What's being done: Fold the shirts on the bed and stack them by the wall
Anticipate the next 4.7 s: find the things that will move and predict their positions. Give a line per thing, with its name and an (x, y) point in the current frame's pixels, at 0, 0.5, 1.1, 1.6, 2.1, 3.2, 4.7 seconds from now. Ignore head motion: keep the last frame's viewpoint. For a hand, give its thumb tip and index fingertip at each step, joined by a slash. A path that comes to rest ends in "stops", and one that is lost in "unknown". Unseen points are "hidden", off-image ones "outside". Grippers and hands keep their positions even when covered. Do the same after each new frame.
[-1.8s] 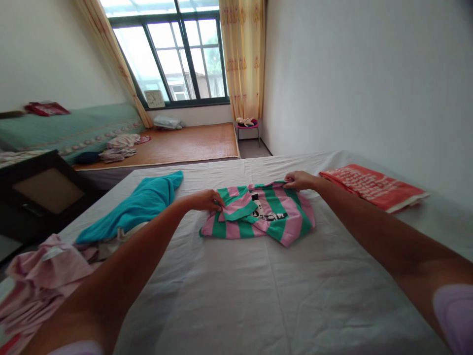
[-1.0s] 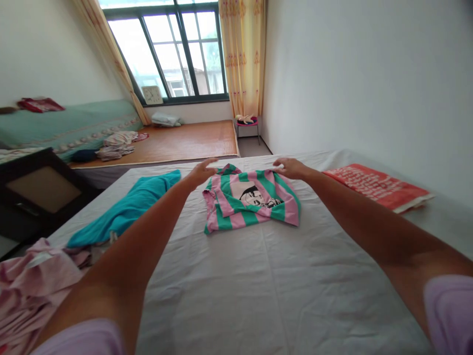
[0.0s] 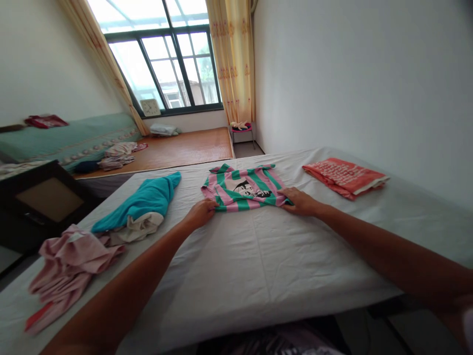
pink and green striped shirt: (245, 188) (243, 205) (243, 207) (245, 204) (241, 200) (241, 195) (241, 194)
left hand: (215, 212)/(220, 207) (195, 211)/(198, 213) (206, 183)/(204, 174) (206, 170)/(206, 164) (210, 198)/(213, 200) (202, 181)/(202, 180) (206, 222)/(219, 211)
right hand: (286, 205)/(277, 194) (282, 199)/(279, 202) (263, 166)/(262, 166) (267, 163)/(267, 159) (255, 221)/(248, 211) (276, 186)/(278, 188) (281, 196)/(279, 187)

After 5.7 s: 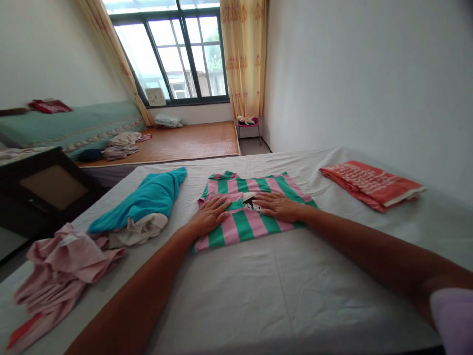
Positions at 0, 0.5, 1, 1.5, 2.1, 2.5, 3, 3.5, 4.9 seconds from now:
pink and green striped shirt: (250, 206) (250, 206) (248, 211) (257, 212) (258, 213) (254, 214) (254, 216) (256, 217) (255, 212)
left hand: (228, 215)/(232, 202) (227, 214)/(229, 202) (205, 190)/(210, 191) unknown
right hand: (262, 214)/(251, 204) (239, 171)/(239, 166) (233, 189)/(230, 186) (283, 181)/(274, 178) (310, 186)/(306, 190) (268, 208)/(261, 202) (236, 209)/(232, 196) (253, 211)/(243, 213) (294, 184)/(296, 182)

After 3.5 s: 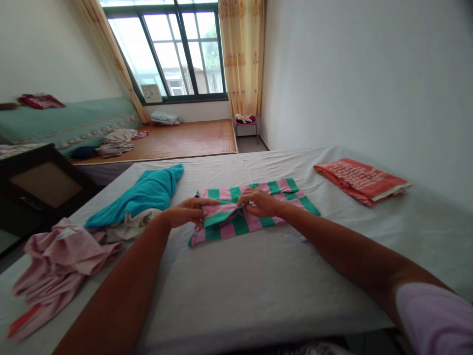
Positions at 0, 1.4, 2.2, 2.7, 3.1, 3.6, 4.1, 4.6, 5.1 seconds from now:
pink and green striped shirt: (251, 212) (251, 208) (236, 210) (224, 216) (224, 216) (225, 213) (219, 214) (297, 160) (359, 173)
left hand: (207, 215)/(219, 203) (218, 203)/(214, 194) (201, 189)/(208, 192) (194, 190)/(194, 185) (219, 206)/(215, 195) (213, 202)/(206, 194) (205, 196)/(206, 192) stops
right hand: (248, 205)/(238, 208) (288, 181)/(291, 179) (243, 182)/(245, 180) (218, 169)/(217, 176) (226, 209)/(227, 196) (239, 199)/(244, 188) (231, 198)/(232, 195) (301, 149)/(301, 144) (386, 172)/(405, 164)

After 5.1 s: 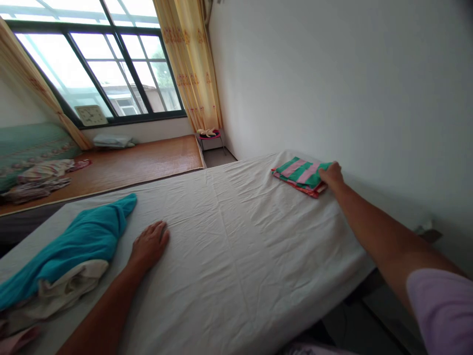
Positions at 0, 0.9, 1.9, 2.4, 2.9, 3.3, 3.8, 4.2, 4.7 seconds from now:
pink and green striped shirt: (302, 173) (297, 181) stops
turquoise shirt: (74, 245) (85, 244) (150, 234) (150, 234) (132, 235) (132, 233) (27, 232) (8, 278) (8, 278)
white T-shirt with cartoon print: (67, 289) (67, 289) (132, 248) (168, 225) (238, 202) (235, 205) (234, 206) (229, 211) (220, 210)
left hand: (166, 231)/(165, 224) (1, 322)/(23, 288) unknown
right hand: (320, 168)/(330, 160) (228, 223)/(219, 218) (230, 222)/(221, 219) (218, 236)/(209, 213) (244, 192)/(239, 192) (243, 193)/(239, 195) (241, 196)/(242, 193) (239, 198)/(235, 196) (262, 176)/(261, 178)

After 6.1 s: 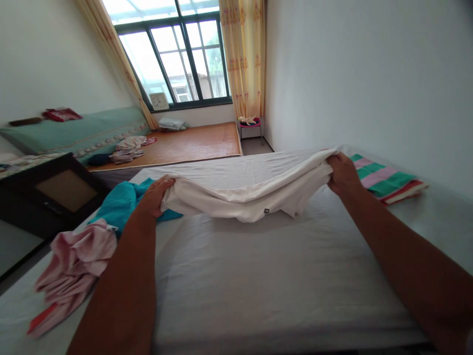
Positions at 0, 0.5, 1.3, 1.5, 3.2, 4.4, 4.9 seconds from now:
white T-shirt with cartoon print: (250, 200) (253, 192) (272, 199) (261, 188) (255, 196) (255, 199) (257, 200)
right hand: (323, 156)/(323, 154) (299, 142)/(298, 137) unknown

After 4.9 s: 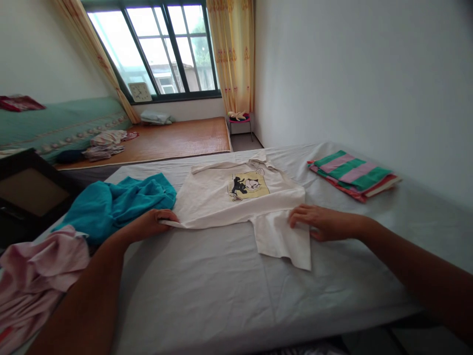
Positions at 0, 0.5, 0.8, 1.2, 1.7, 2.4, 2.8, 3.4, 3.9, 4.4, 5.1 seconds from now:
white T-shirt with cartoon print: (245, 198) (242, 205) (236, 192) (238, 193) (241, 202) (240, 199) (240, 199) (240, 199) (245, 199) stops
left hand: (175, 229)/(178, 227) (170, 228)/(173, 225) (173, 188)/(171, 184) (185, 206)/(185, 198) (179, 228)/(181, 228) (216, 220)/(224, 209) (216, 228)/(220, 211) (190, 211)/(192, 203) (252, 186)/(248, 182) (261, 187)/(263, 179) (252, 186)/(249, 180)
right hand: (312, 235)/(292, 231) (299, 210)/(297, 218) (280, 172)/(280, 179) (302, 203)/(289, 192) (309, 199)/(310, 202) (259, 219)/(247, 206) (269, 215)/(261, 198) (293, 185)/(291, 177) (280, 177)/(284, 178) (285, 179)/(284, 178) (287, 176)/(288, 174)

